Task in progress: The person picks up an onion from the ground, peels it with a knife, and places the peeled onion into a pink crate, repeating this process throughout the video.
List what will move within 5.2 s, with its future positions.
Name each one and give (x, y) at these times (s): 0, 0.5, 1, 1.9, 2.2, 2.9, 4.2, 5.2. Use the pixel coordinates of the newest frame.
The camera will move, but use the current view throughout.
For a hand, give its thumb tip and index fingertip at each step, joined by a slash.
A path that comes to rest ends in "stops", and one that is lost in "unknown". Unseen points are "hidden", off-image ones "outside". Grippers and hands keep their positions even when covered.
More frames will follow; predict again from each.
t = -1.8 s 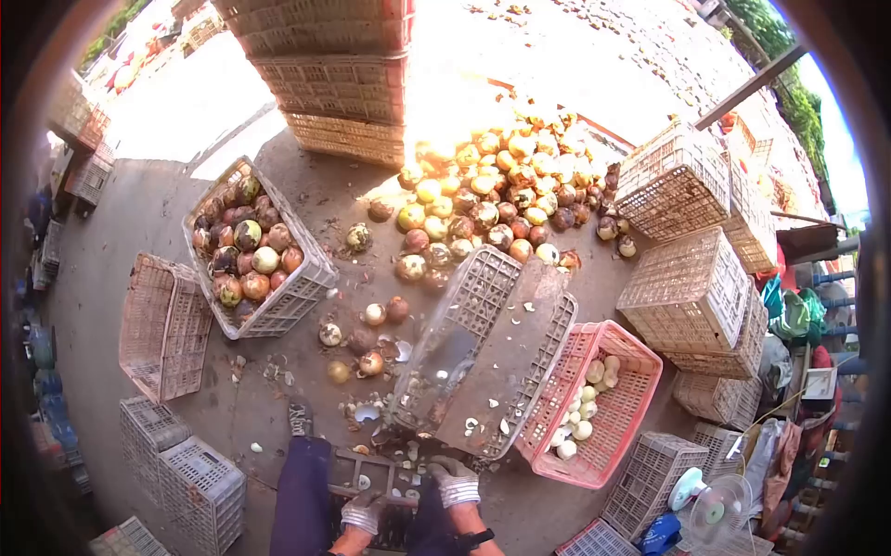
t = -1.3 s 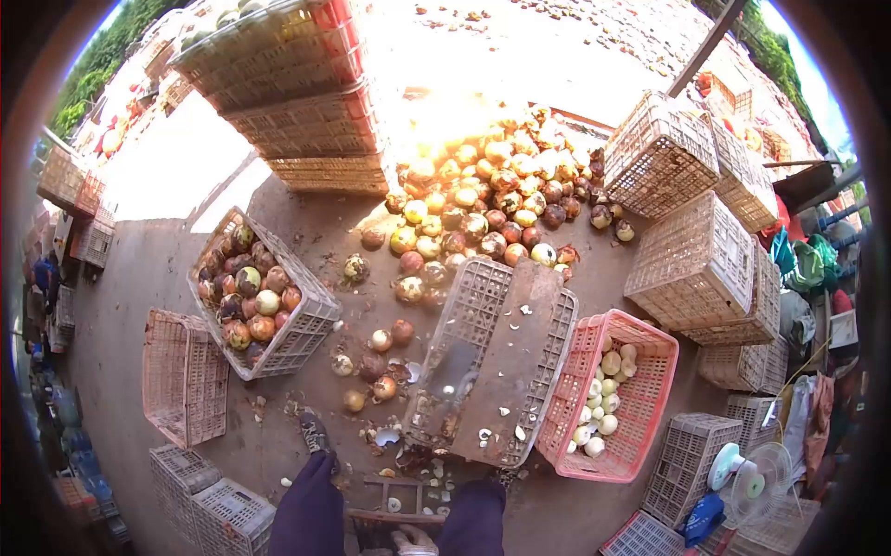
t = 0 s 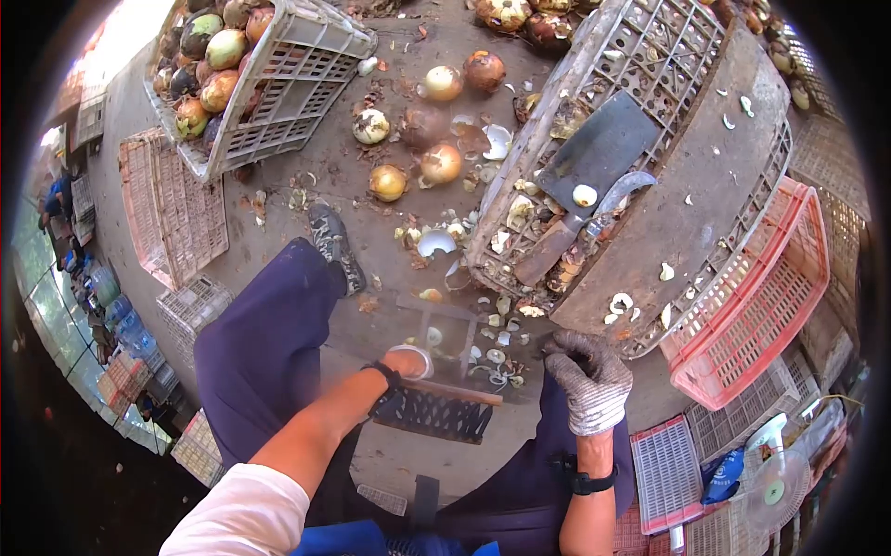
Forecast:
orange-skinned onion: (440, 164) (440, 164) (440, 164) (440, 164) (440, 164) (443, 164) (612, 441) (536, 449)
curved peeling knife: (600, 218) (600, 218) (600, 218) (600, 218) (600, 218) (600, 218) (600, 218) (614, 230)
small wooden folding stool: (434, 386) (441, 390) (430, 368) (460, 370) stops
left hand: (411, 360)/(413, 364) (435, 365)/(438, 365) (497, 325)/(500, 320) (264, 179)/(271, 152) (312, 151)/(318, 157) (421, 176)/(422, 155) (554, 523)/(581, 529) (566, 274)/(573, 253)
right hand: (555, 361)/(565, 341) (587, 375)/(595, 356) (533, 464)/(541, 451) (583, 326)/(608, 314) (608, 298)/(619, 296) (611, 297)/(622, 297) (612, 519)/(588, 487) (540, 513)/(543, 485)

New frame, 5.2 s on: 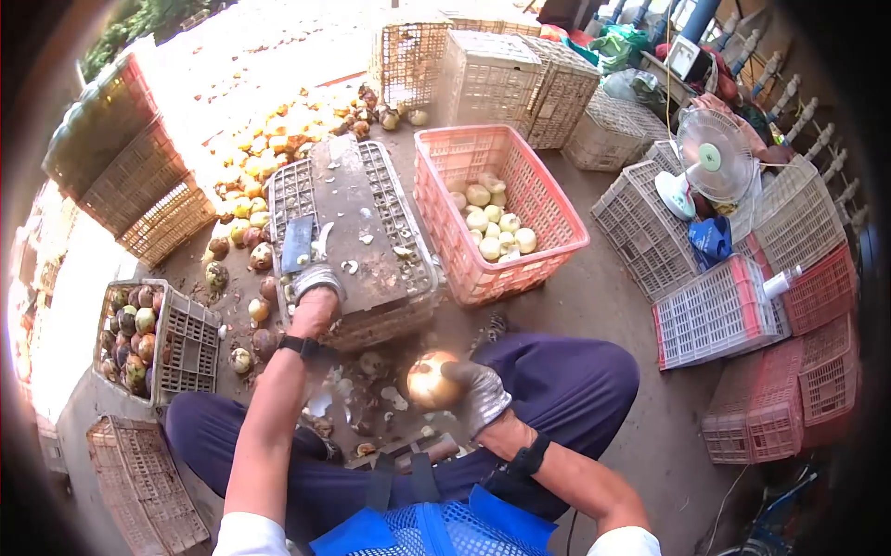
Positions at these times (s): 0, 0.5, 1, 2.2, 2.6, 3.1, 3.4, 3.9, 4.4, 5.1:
orange-skinned onion: (434, 379) (409, 290) (396, 290) (382, 314) (388, 308) (364, 291) (374, 305) (373, 293) (361, 282) (347, 321)
curved peeling knife: (320, 253) (319, 250) (323, 254) (334, 342) (340, 344) (332, 330) (325, 340) (336, 333) (324, 328) (287, 306)
left hand: (314, 281)/(311, 274) (328, 286)/(326, 276) (328, 303)/(327, 293) (343, 391)/(339, 377) (363, 396)/(367, 379) (358, 367)/(362, 364) (346, 385)/(350, 370) (362, 371)/(369, 373) (349, 359)/(352, 363) (321, 335)/(324, 337)
right hand: (450, 366)/(428, 357) (429, 271)/(408, 267) (403, 299)/(394, 274) (378, 320)/(361, 287) (385, 311)/(366, 285) (346, 298)/(345, 267) (372, 280)/(345, 283) (362, 295)/(350, 267) (333, 309)/(343, 252) (326, 357)/(314, 293)

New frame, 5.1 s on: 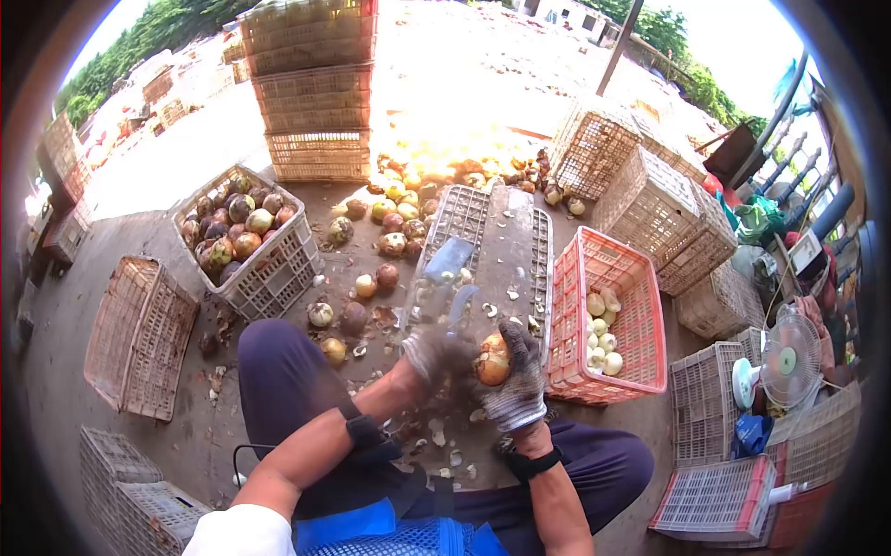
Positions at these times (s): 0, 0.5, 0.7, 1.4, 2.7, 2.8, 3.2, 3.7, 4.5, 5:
orange-skinned onion: (494, 359) (529, 345) (526, 344) (505, 354) (509, 355) (511, 355) (505, 363) (526, 363) (510, 367) (508, 372)
curved peeling knife: (454, 317) (463, 327) (478, 356) (472, 348) (463, 350) (462, 350) (476, 356) (441, 311) (462, 352) (469, 355)
left hand: (473, 358)/(475, 361) (480, 380)/(487, 360) (491, 378)/(494, 370) (487, 380)/(493, 351) (479, 388)/(475, 379) (478, 388)/(477, 380) (469, 394)/(474, 373) (458, 367)/(452, 347) (471, 397)/(474, 381) (477, 397)/(479, 375)
right hand: (469, 378)/(502, 326) (511, 366)/(533, 328) (520, 367)/(533, 322) (503, 366)/(502, 337) (507, 373)/(504, 353) (504, 383)/(504, 357) (503, 374)/(502, 350) (532, 373)/(524, 347) (501, 386)/(502, 360) (509, 383)/(505, 359)

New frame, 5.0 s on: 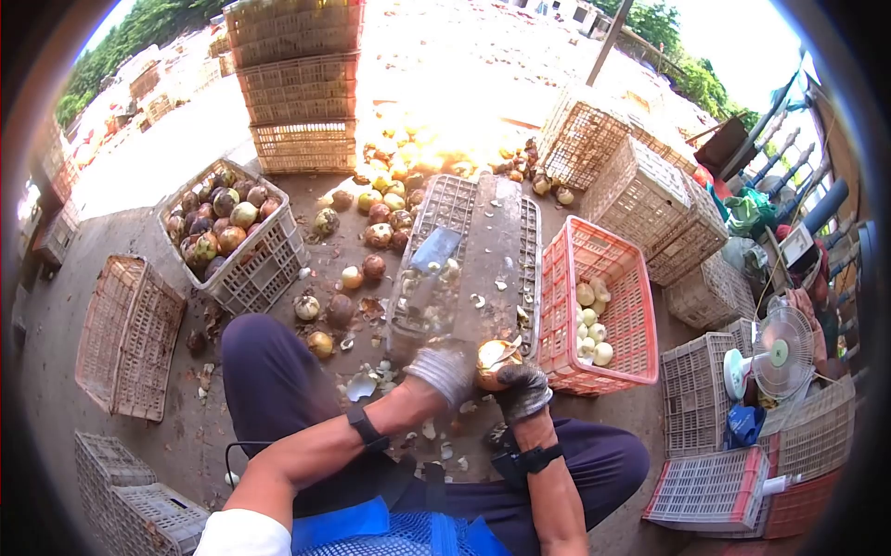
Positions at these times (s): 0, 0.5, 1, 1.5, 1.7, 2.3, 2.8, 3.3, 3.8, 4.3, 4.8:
orange-skinned onion: (497, 364) (515, 370) (504, 372) (496, 381) (490, 375) (477, 361) (474, 364) (489, 357) (475, 358) (499, 354) (524, 342)
curved peeling knife: (457, 347) (425, 304) (465, 381) (452, 341) (455, 328) (454, 328) (449, 349) (416, 294) (435, 312) (450, 340) (479, 372)
left hand: (465, 391)/(468, 368) (438, 355)/(439, 336) (446, 391)/(465, 369) (444, 387)/(452, 368) (459, 380)/(460, 357) (478, 375)/(469, 355) (450, 360)/(451, 350) (428, 314)/(433, 320) (451, 354)/(457, 346) (471, 368)/(472, 360) (460, 407)/(463, 395)
right hand: (498, 376)/(493, 352) (506, 387)/(506, 357) (493, 389)/(495, 357) (481, 399)/(486, 361) (471, 403)/(484, 359) (467, 373)/(488, 339) (453, 387)/(482, 343) (469, 384)/(488, 333) (462, 385)/(486, 334) (484, 378)/(507, 327) (505, 363)/(537, 322)

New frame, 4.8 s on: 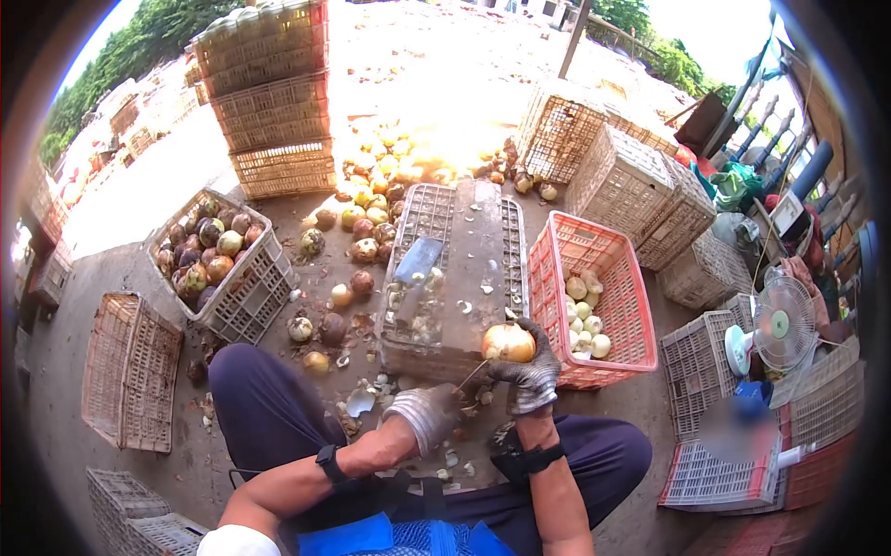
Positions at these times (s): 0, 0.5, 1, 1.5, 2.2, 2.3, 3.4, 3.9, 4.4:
orange-skinned onion: (508, 345) (508, 341) (510, 346) (505, 344) (501, 344) (500, 346) (473, 360) (483, 355) (461, 368)
curved peeling knife: (469, 378) (474, 368) (433, 339) (455, 365) (469, 366) (470, 365) (438, 326) (422, 325) (436, 311)
left hand: (454, 415)/(456, 403) (462, 398)/(457, 381) (444, 360)/(436, 354) (455, 382)/(458, 361) (454, 392)/(457, 364) (455, 390)/(456, 365) (451, 361)/(448, 336) (440, 357)/(436, 347) (443, 368)/(447, 347)
right hand: (491, 367)/(520, 323) (481, 361)/(520, 320) (480, 357)/(522, 324) (477, 367)/(517, 322) (471, 362)/(515, 324) (470, 364)/(512, 326) (449, 370)/(484, 339) (463, 380)/(488, 328) (440, 398)/(455, 356)

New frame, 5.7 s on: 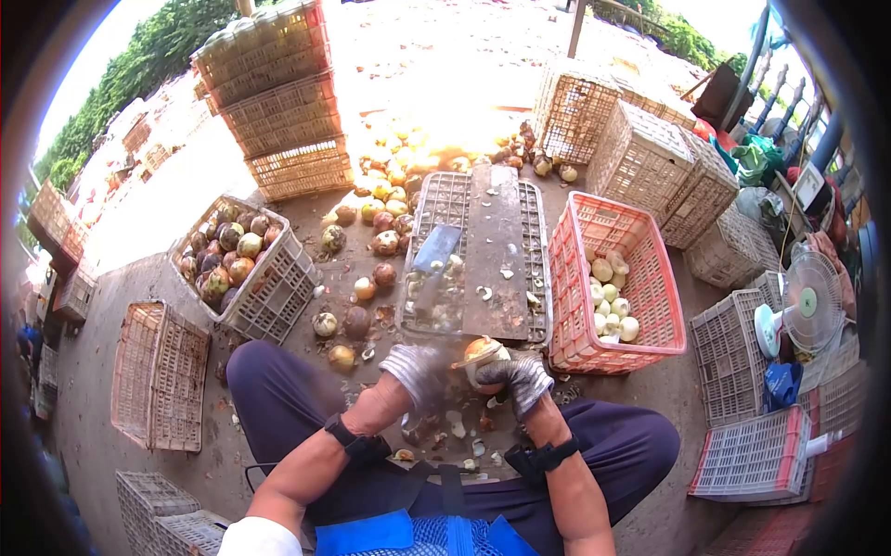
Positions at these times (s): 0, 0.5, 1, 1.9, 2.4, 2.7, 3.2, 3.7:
orange-skinned onion: (486, 363) (490, 358) (489, 356) (505, 353) (494, 362) (486, 369) (502, 358) (475, 371)
curved peeling knife: (457, 364) (462, 368) (461, 373) (456, 373) (465, 371) (466, 365) (441, 355) (460, 325)
left hand: (443, 370)/(451, 364) (446, 374)/(459, 363) (436, 394)/(443, 386) (425, 392)/(429, 383) (438, 380)/(445, 361) (443, 375)/(443, 359) (440, 374)/(435, 368) (458, 364)/(460, 339)
right hand: (486, 376)/(478, 359) (477, 374)/(480, 351) (473, 368)/(493, 356) (502, 368)/(497, 348) (504, 370)/(489, 357) (497, 372)/(477, 355) (506, 369)/(495, 348) (460, 394)/(462, 353)

